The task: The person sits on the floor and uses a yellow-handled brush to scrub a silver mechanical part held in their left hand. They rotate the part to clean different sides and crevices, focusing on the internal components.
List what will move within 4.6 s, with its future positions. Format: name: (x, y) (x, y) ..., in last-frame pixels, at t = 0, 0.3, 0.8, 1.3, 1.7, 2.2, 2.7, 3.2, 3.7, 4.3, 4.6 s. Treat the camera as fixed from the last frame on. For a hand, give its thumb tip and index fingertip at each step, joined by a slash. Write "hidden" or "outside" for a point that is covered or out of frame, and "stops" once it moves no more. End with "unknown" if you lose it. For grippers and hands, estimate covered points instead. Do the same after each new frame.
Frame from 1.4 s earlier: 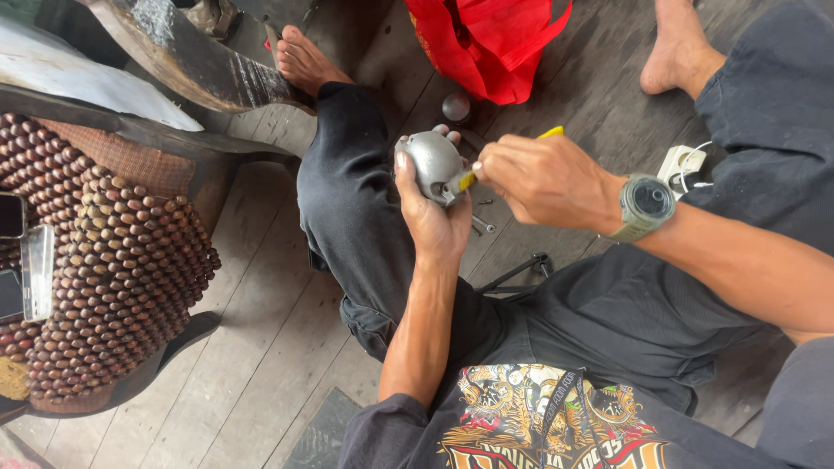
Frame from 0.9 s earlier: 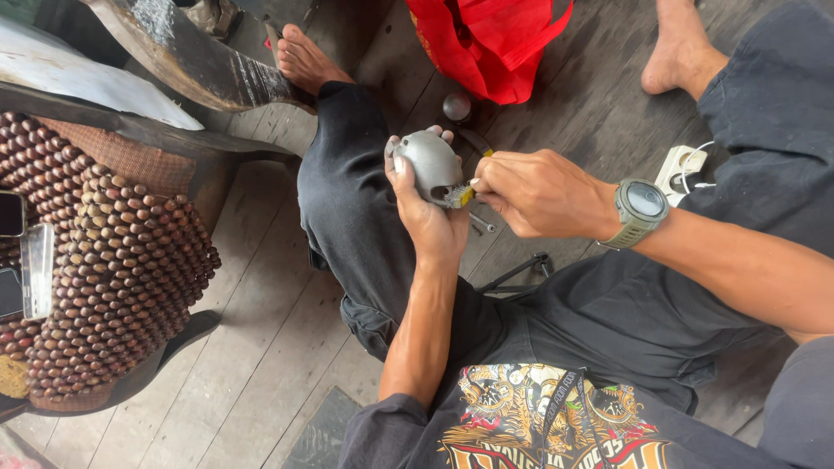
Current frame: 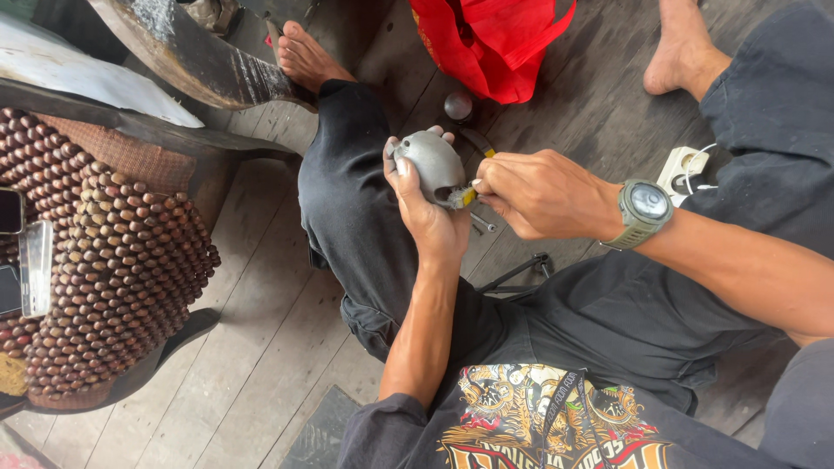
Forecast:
silver metal mechanical part: (431, 165) (431, 166) (425, 167) (435, 164) (423, 163) (423, 158) (406, 165) stops
yellow-handled wire brush: (476, 191) (476, 191) (489, 164) (480, 186) (488, 195) (480, 184) (505, 160) (471, 196) (466, 176) (479, 187) (486, 193)
left hand: (398, 168)/(391, 143) (400, 167)/(394, 140) (386, 164)/(397, 132) (397, 161)/(404, 132) (398, 167)/(377, 142) (413, 161)/(378, 145) (387, 170)/(348, 164) (398, 174)/(358, 157) stops
right hand: (483, 191)/(496, 195) (484, 191)/(496, 193) (502, 166)/(512, 164) (491, 187)/(499, 187) (500, 193)/(508, 196) (487, 188)/(500, 192) (500, 166)/(512, 162) (483, 197)/(485, 203) (477, 180)/(487, 190) (489, 192)/(503, 198) (500, 199)/(516, 204)

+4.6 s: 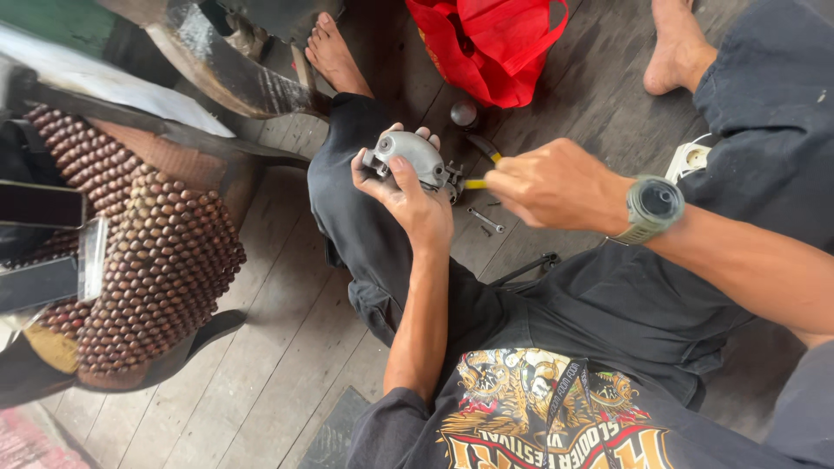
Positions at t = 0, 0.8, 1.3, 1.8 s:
silver metal mechanical part: (412, 160) (432, 172) (418, 175) (435, 177)
yellow-handled wire brush: (483, 184) (525, 147) (523, 156) (521, 175)
left hand: (396, 161)/(363, 151) (425, 170)/(387, 149) (411, 173)/(375, 134) (402, 167)/(408, 130)
right hand: (496, 189)/(511, 193) (527, 152)/(525, 138) (523, 163)/(525, 151) (520, 174)/(527, 168)

